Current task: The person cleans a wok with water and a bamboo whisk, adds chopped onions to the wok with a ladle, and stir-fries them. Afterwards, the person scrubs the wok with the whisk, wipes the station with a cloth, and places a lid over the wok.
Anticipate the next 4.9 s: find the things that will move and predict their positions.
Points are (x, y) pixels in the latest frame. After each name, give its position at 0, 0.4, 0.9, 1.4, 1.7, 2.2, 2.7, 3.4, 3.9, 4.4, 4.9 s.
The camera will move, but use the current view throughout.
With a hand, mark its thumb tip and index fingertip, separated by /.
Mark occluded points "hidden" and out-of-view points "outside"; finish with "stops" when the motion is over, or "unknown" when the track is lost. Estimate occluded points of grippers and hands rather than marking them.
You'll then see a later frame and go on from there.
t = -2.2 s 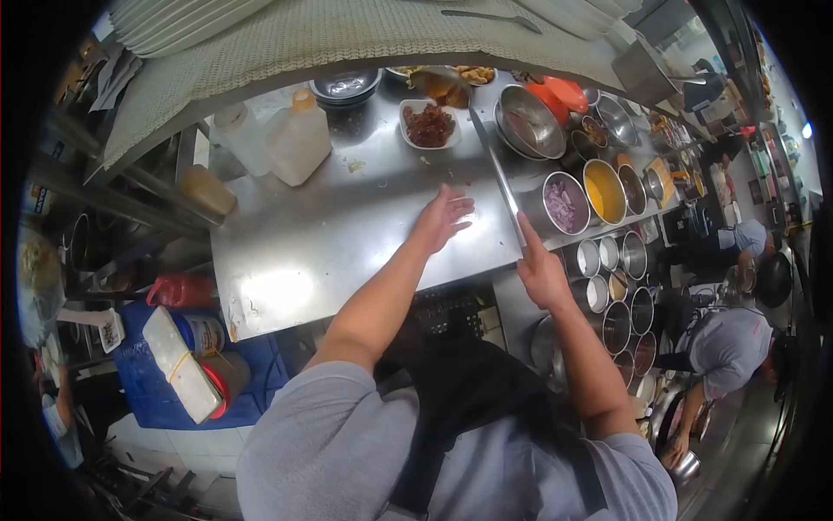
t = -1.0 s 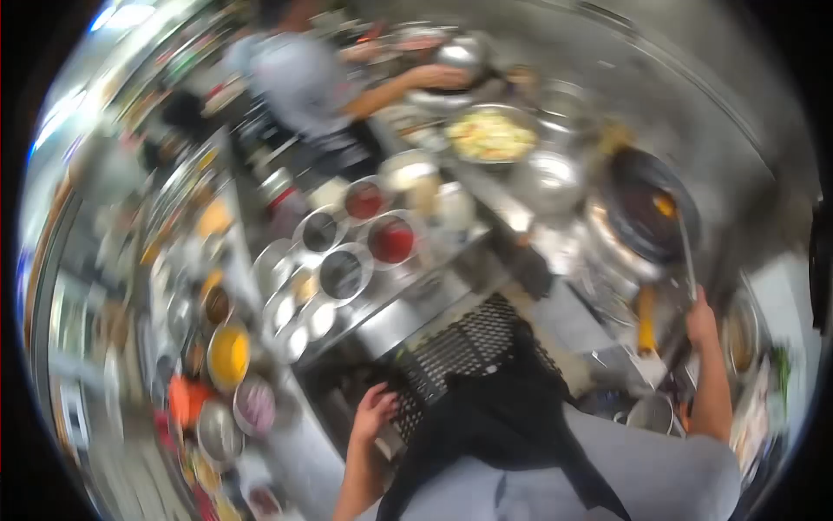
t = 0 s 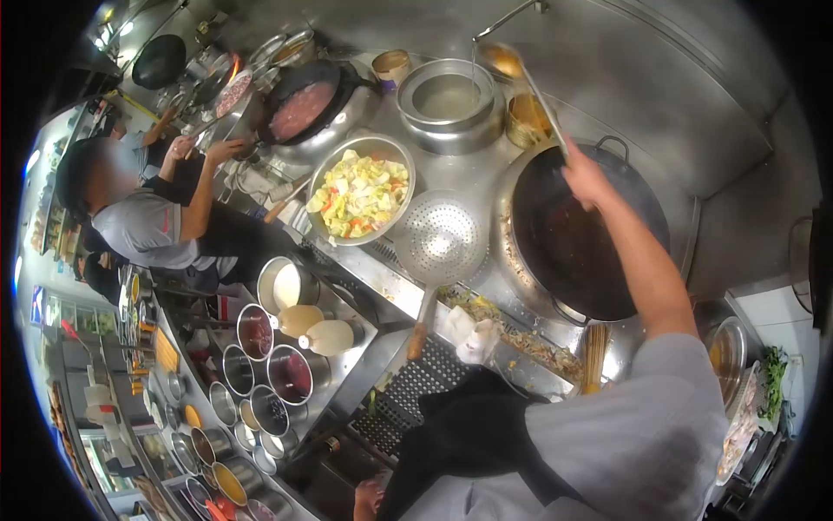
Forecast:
long-handled steel ladle: (502, 61) (454, 105) (520, 198) (597, 268) (629, 271) (554, 137) (410, 97) (606, 165) (663, 236) (638, 222) (632, 221)
perforated steel skimmer with wooden handle: (440, 238) (440, 238) (440, 238) (441, 241) (446, 245) (456, 248) (435, 228) (553, 203) (598, 240) (525, 176) (450, 252)
left hand: (380, 482)/(380, 482) (379, 445)/(376, 438) (410, 388)/(410, 379) (417, 337)/(424, 335) (431, 332)/(432, 335) (429, 364)/(431, 363) (378, 333)/(381, 330) (527, 292)/(524, 286) (556, 311)/(556, 304) (476, 306)/(466, 266) (426, 343)/(428, 336)
right hand: (566, 170)/(568, 131) (458, 113)/(463, 115) (599, 273)/(596, 278) (583, 437)/(605, 400) (639, 436)/(654, 404) (591, 289)/(602, 244) (432, 112)/(438, 114) (634, 283)/(634, 257) (602, 369)/(633, 336) (606, 349)/(631, 317) (594, 356)/(617, 322)

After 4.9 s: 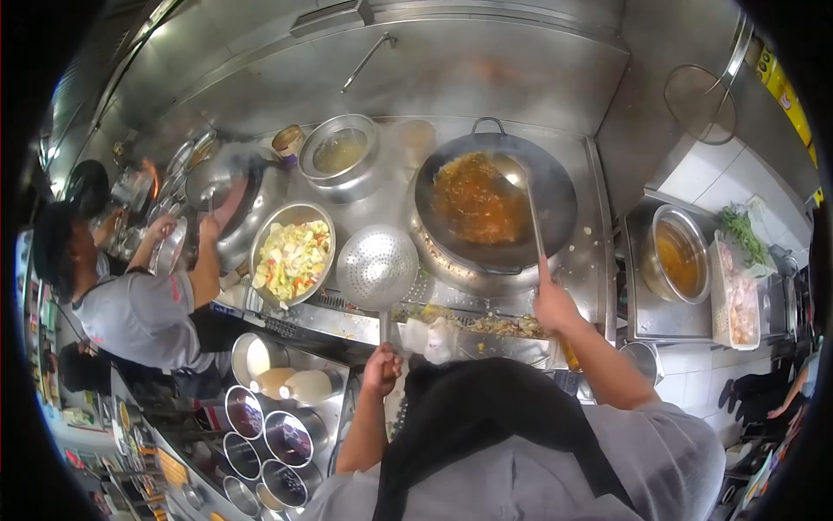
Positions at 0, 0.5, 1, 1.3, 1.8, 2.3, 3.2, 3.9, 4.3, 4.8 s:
long-handled steel ladle: (512, 171) (476, 198) (476, 203) (468, 209) (482, 205) (488, 211) (462, 198) (468, 201) stops
bamboo whisk with yellow handle: (570, 354) (558, 315) (595, 249) (486, 207) (508, 205) (515, 196) (512, 219) (496, 225) (489, 222) (496, 208)
left hand: (390, 354)/(391, 349) (442, 225)/(432, 215) (365, 112)/(361, 115) (432, 68)/(425, 72) (403, 84)/(400, 88) (437, 86)/(434, 90) (433, 163)/(425, 167) (478, 94)/(471, 97) (475, 64)/(470, 68) (492, 59)/(487, 66)
right hand: (541, 296)/(543, 256) (553, 337)/(560, 319) (590, 302)/(597, 271) (511, 242)/(510, 220) (544, 221)/(535, 212) (543, 219)/(544, 208) (535, 238)/(537, 217) (525, 249)/(522, 237) (517, 245)/(517, 240) (527, 233)/(526, 223)

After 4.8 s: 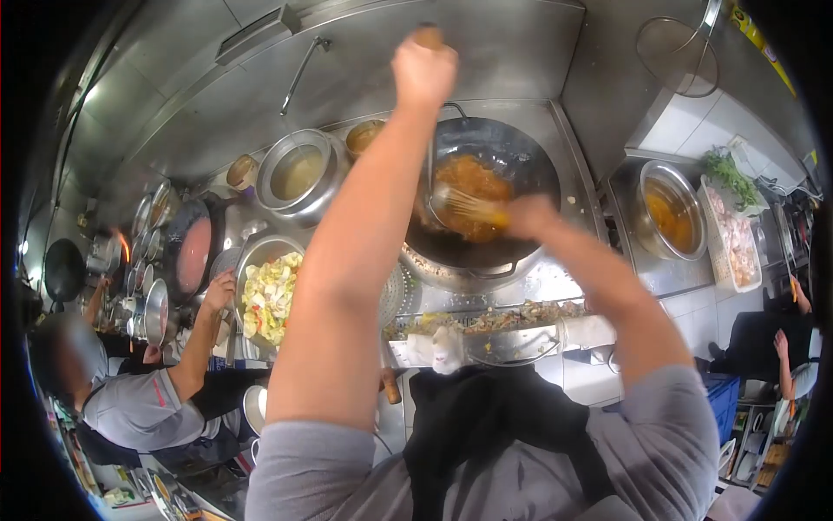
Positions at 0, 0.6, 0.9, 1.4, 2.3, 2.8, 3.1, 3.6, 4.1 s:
long-handled steel ladle: (444, 206) (435, 218) (426, 219) (436, 209) (576, 252) (573, 253) stops
bamboo whisk with yellow handle: (476, 208) (472, 152) (500, 139) (565, 223) (704, 266) (533, 246) (427, 188) (427, 195) (472, 216)
black two-handled wok: (480, 193) (480, 193) (480, 193) (480, 193) (480, 193) (480, 193) (480, 193) (480, 193) (462, 197)
white cloth: (442, 349) (442, 349) (442, 349) (442, 349) (442, 349) (448, 347) (440, 343) (452, 314) (403, 244)
left hand: (443, 46)/(438, 55) (367, 283)/(358, 280) (302, 264)/(304, 263) (236, 239)/(256, 256) (606, 399)/(613, 401) (443, 350)/(438, 332) (449, 357)/(429, 337) (429, 305)/(447, 307) (397, 251)/(386, 251)
right hand: (515, 228)/(511, 216) (522, 216)/(513, 163) (530, 199)/(530, 149) (595, 285)/(594, 241) (686, 334)/(719, 296) (574, 301)/(573, 253) (450, 200)/(452, 191) (458, 208)/(455, 193) (489, 212)/(486, 199)

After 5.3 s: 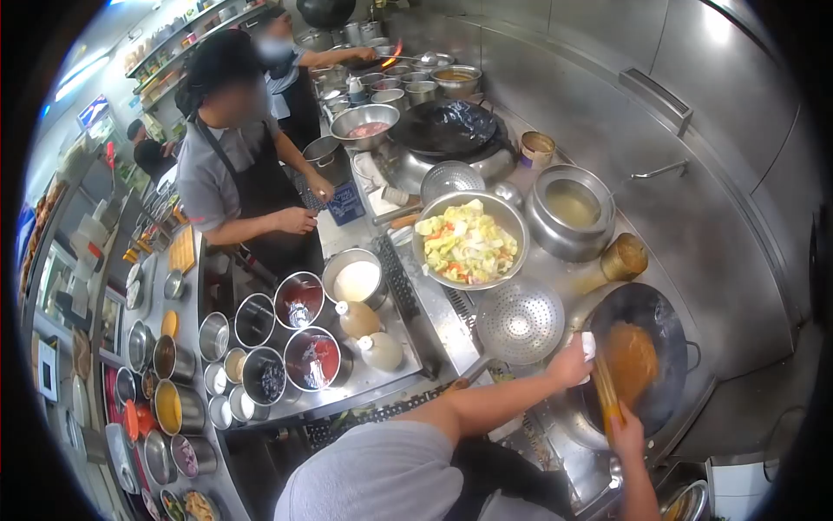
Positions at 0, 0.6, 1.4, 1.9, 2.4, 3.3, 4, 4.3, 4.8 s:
bamboo whisk with yellow handle: (605, 388) (616, 410) (622, 331) (625, 356) (645, 355) (645, 357) (622, 353) (635, 330) (649, 358)
right hand: (614, 415)/(622, 399) (629, 438)/(637, 420) (619, 357)/(625, 348) (625, 380)/(633, 372) (642, 387)/(649, 384) (639, 382)/(646, 378) (619, 392)/(633, 380) (621, 353)/(637, 348) (638, 384)/(648, 380)

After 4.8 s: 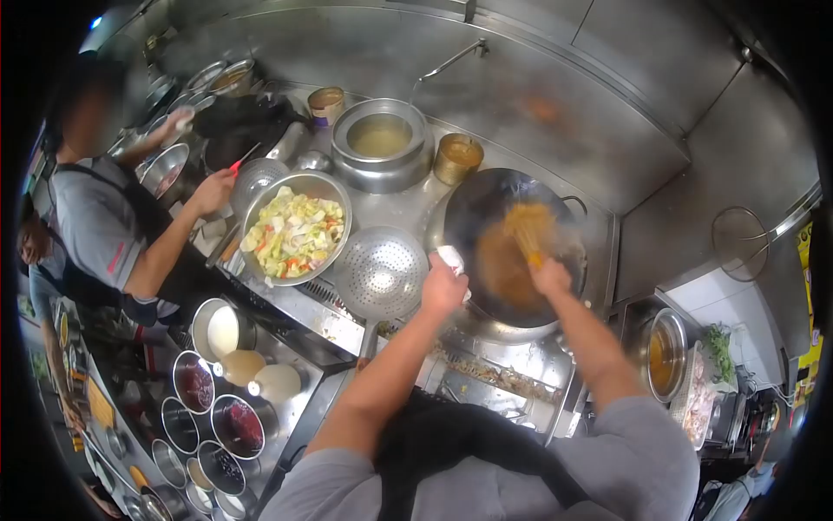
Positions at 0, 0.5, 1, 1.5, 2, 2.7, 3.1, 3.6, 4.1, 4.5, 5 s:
long-handled steel ladle: (570, 345) (570, 345) (570, 345) (570, 345) (570, 345) (570, 345) (570, 345) (570, 345) (590, 352) (571, 139) (363, 135)
bamboo whisk with yellow handle: (528, 237) (546, 235) (561, 281) (528, 292) (590, 378) (603, 340) (586, 355) (552, 394) (543, 404) stops
black two-handled wok: (513, 247) (512, 248) (512, 249) (513, 250) (512, 261) (551, 260) (541, 270) (521, 253) stops
white cloth: (452, 263) (453, 262) (451, 261) (450, 267) (450, 284) (559, 295) (475, 349) (478, 303) (480, 324) (364, 303) (311, 333)
left hand: (459, 276)/(438, 259) (461, 276)/(437, 261) (459, 276)/(436, 262) (457, 278)/(435, 261) (463, 296)/(448, 276) (560, 313)/(549, 287) (469, 356)/(473, 327) (488, 319)/(484, 299) (491, 310)/(487, 312) (359, 290)/(372, 293) (309, 326)/(317, 318)
right hand: (532, 266)/(541, 257) (558, 259)/(565, 246) (587, 301)/(586, 282) (545, 306)/(546, 293) (598, 403)/(598, 390) (611, 354)/(602, 348) (595, 358)/(592, 348) (546, 425)/(552, 409) (535, 470)/(542, 461) (554, 350)/(574, 322) (358, 147)/(360, 147)

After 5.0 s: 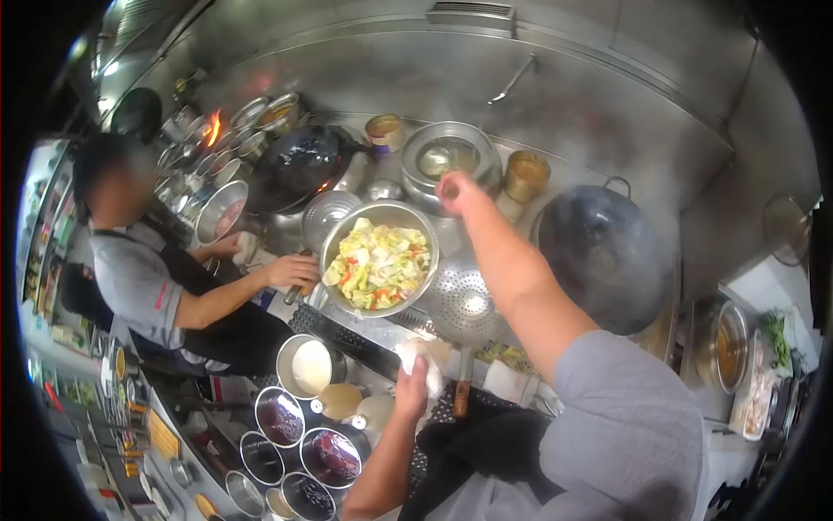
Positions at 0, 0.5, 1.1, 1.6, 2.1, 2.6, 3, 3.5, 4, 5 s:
long-handled steel ladle: (439, 162) (532, 147) (711, 255) (667, 348) (645, 401) stops
bamboo whisk with yellow handle: (627, 407) (627, 407) (627, 407) (627, 407) (639, 397) (587, 281) (600, 319) (610, 318) (585, 280) (609, 239)
white cloth: (419, 363) (481, 361) (574, 355) (591, 343) (545, 291) (538, 264) stops
left hand: (418, 357)/(422, 348) (489, 362)/(485, 352) (580, 335)/(579, 345) (598, 324)/(594, 335) (553, 296)/(546, 287) (553, 281)/(530, 269) stops
right hand: (442, 175)/(443, 175) (588, 216)/(586, 223) (673, 393)/(690, 360) (627, 464)/(646, 439) (647, 414)/(639, 406) (608, 304)/(608, 282) (622, 334)/(618, 317) (636, 333)/(635, 316) (601, 305)/(605, 289) (618, 268)/(623, 255)

